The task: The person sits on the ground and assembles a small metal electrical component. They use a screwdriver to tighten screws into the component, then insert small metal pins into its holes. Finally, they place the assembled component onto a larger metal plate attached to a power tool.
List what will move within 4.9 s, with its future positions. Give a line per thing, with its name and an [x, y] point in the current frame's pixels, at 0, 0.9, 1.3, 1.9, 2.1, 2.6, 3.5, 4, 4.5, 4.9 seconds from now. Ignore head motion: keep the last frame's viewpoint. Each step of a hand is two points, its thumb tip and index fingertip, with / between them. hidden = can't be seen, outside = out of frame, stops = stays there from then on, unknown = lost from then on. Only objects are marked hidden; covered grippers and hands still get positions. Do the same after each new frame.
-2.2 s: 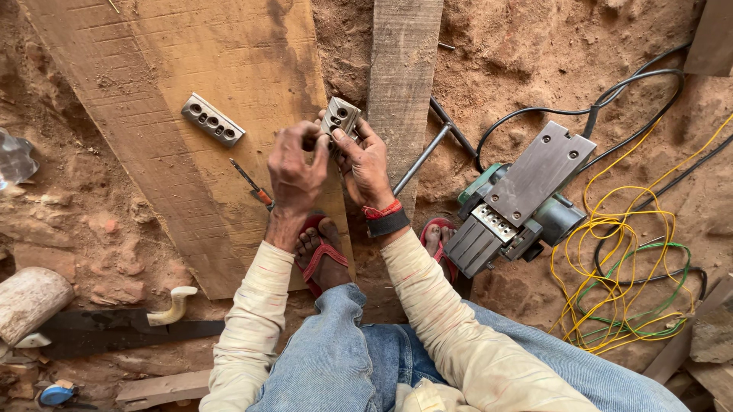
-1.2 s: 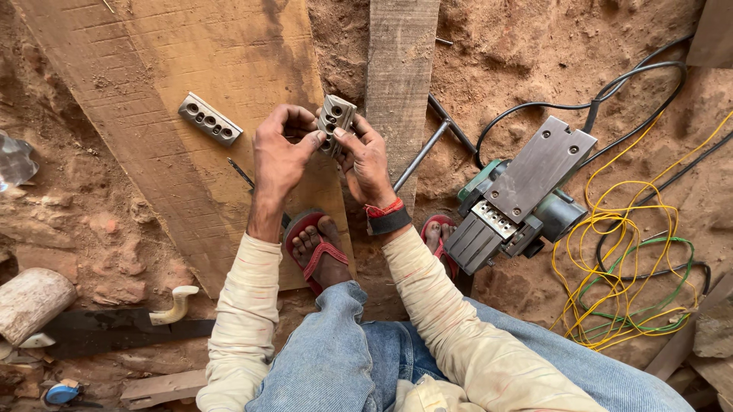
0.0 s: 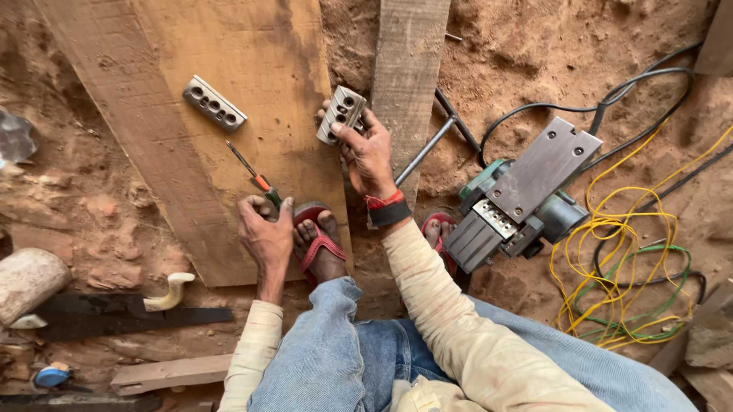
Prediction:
green and orange screwdriver: [261, 182] [254, 171] [262, 143] [262, 140] [274, 142] [317, 139] [320, 134] [321, 140] [322, 148] [326, 151]
left hand: [291, 198]/[264, 200] [226, 180]/[198, 167] [233, 147]/[197, 135] [235, 145]/[199, 134] [256, 148]/[221, 132] [311, 151]/[298, 130] [320, 155]/[313, 130] [337, 155]/[327, 132] [329, 152]/[319, 126] [334, 149]/[328, 127]

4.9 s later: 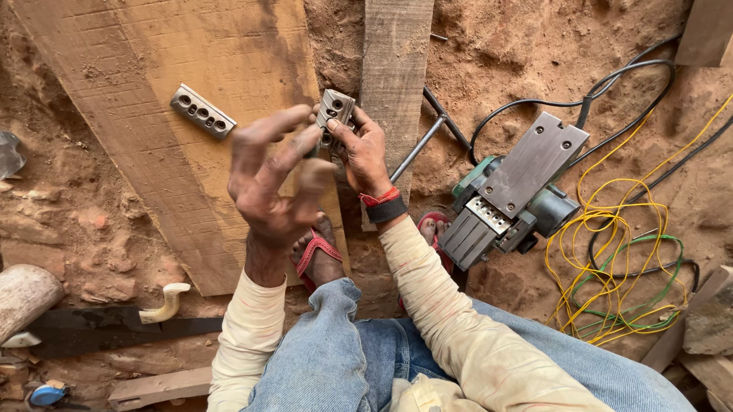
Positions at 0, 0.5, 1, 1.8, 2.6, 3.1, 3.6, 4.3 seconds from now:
metal planer blade plate with holes: [332, 118] [331, 117] [332, 118] [367, 108] [350, 110] stops
slotted metal blade setting block: [348, 113] [348, 113] [348, 114] [381, 100] [366, 102] stops
green and orange screwdriver: [312, 149] [310, 137] [290, 144] [330, 143] [311, 139] [306, 138] stops
left hand: [325, 152]/[318, 129] [314, 149]/[302, 130] [274, 152]/[267, 126] [320, 154]/[324, 134] [304, 149]/[308, 132] [304, 146]/[303, 136] [305, 141]/[308, 126] [304, 142]/[309, 133]
right hand: [331, 121]/[330, 99] [331, 122]/[329, 99] [333, 123]/[333, 98] [381, 99]/[369, 84] [359, 107]/[354, 89] [353, 103]/[350, 88] [355, 102]/[347, 85] [355, 107]/[346, 91]

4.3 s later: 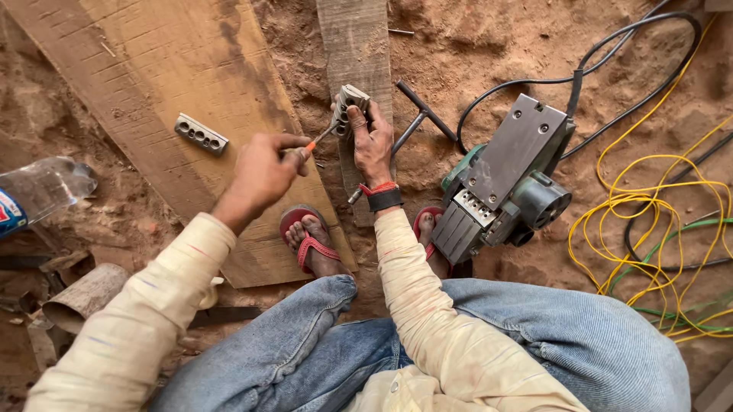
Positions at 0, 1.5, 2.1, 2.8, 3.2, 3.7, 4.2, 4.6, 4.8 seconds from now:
metal planer blade plate with holes: [346, 111] [349, 123] [347, 113] [358, 111] stops
slotted metal blade setting block: [360, 102] [364, 115] [361, 105] [372, 104] stops
green and orange screwdriver: [308, 149] [322, 153] [311, 156] [321, 152] stops
left hand: [306, 148]/[312, 138] [309, 184]/[316, 158] [307, 171]/[314, 146] [318, 162]/[323, 133] [318, 169]/[323, 139] [323, 167]/[329, 139] [322, 166]/[328, 138] [320, 166]/[327, 140] [316, 162]/[326, 137]

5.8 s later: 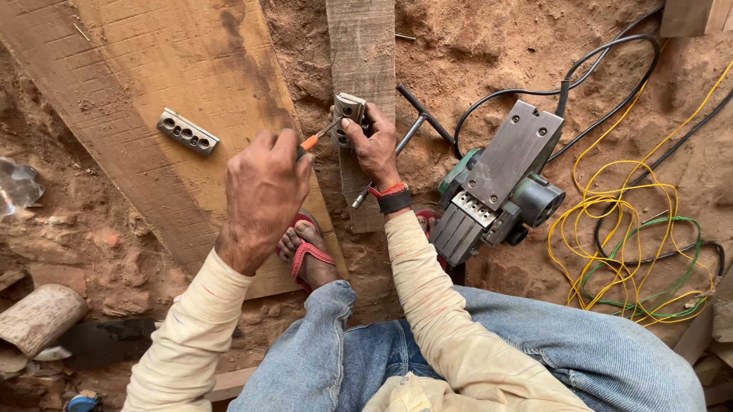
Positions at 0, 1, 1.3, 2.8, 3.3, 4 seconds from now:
metal planer blade plate with holes: [347, 119] [349, 117] [354, 119] [363, 97] [368, 116] [366, 95]
left hand: [308, 153]/[294, 151] [341, 125]/[345, 100] [346, 126]/[351, 98] [369, 124]/[366, 97] [361, 117]/[363, 94] [370, 119]/[369, 99]
right hand: [344, 119]/[345, 99] [344, 116]/[344, 99] [346, 114]/[345, 98] [356, 117]/[355, 95] [355, 112]/[354, 94] [362, 113]/[357, 98]

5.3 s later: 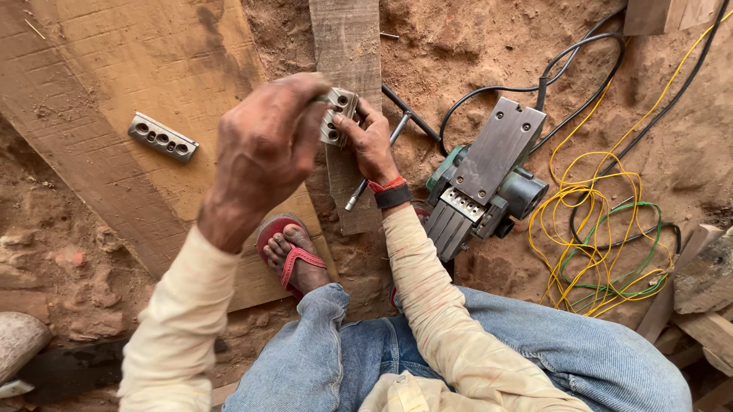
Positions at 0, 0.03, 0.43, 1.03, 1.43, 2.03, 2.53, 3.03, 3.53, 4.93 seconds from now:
metal planer blade plate with holes: [337, 116] [336, 116] [322, 124] [313, 129] [313, 129] [317, 132] [317, 125] [336, 126] [325, 143] [339, 175]
slotted metal blade setting block: [352, 111] [352, 111] [335, 121] [321, 128] [321, 131] [326, 138] [324, 122] [346, 124] [339, 139] [351, 169]
green and orange screwdriver: hidden hidden [299, 149] [318, 133] [311, 140] [324, 124] [300, 158] [243, 167] [245, 187] [245, 187]
left hand: [323, 100]/[322, 89] [314, 103]/[314, 95] [277, 160]/[283, 141] [275, 159]/[280, 142] [282, 155]/[279, 149] [278, 174]/[276, 164] [278, 167]/[276, 146] [247, 177]/[231, 149] [318, 180]/[311, 111] [323, 185]/[334, 140]
right hand: [333, 115]/[333, 91] [332, 115]/[332, 92] [315, 129]/[318, 100] [300, 134]/[303, 110] [297, 136]/[302, 112] [302, 143]/[307, 120] [300, 124]/[307, 95] [349, 111]/[329, 83] [374, 108]/[316, 99] [355, 109]/[334, 132]

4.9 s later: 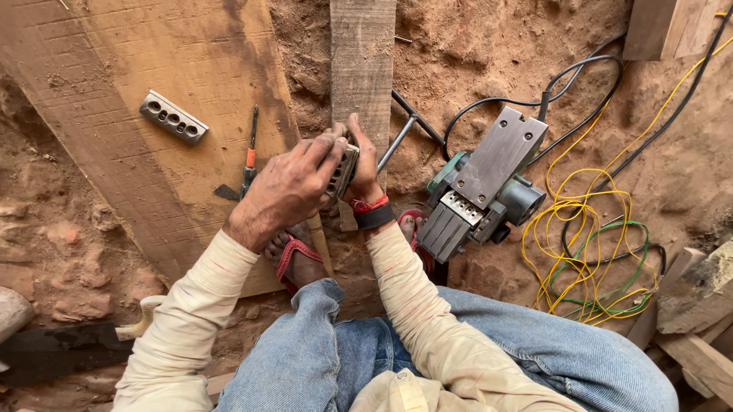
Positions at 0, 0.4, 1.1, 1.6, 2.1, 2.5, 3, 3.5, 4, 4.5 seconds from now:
metal planer blade plate with holes: [342, 171] [337, 173] [299, 152] [253, 123] [245, 108] stops
slotted metal blade setting block: [353, 168] [349, 170] [351, 143] [383, 87] hidden hidden hidden hidden hidden [412, 126]
T-handle socket wrench: [396, 141] [396, 141] [396, 141] [396, 141] [396, 141] [387, 157] [396, 65] [393, 41] stops
left hand: [324, 181]/[339, 137] [321, 186]/[333, 145] [309, 186]/[284, 117] [268, 144]/[230, 86] [328, 176]/[329, 167] [370, 199]/[359, 184] [367, 108]/[375, 88] [311, 165]/[305, 140] [311, 167]/[309, 148] [321, 163]/[319, 160]
right hand: [361, 111]/[339, 131] [355, 112]/[335, 135] [390, 93]/[347, 108] [422, 34]/[374, 29] [443, 118]/[439, 99] [436, 137]/[418, 126] [439, 93]/[457, 85] [402, 124]/[396, 113] [396, 124]/[398, 125] [390, 136]/[388, 122]

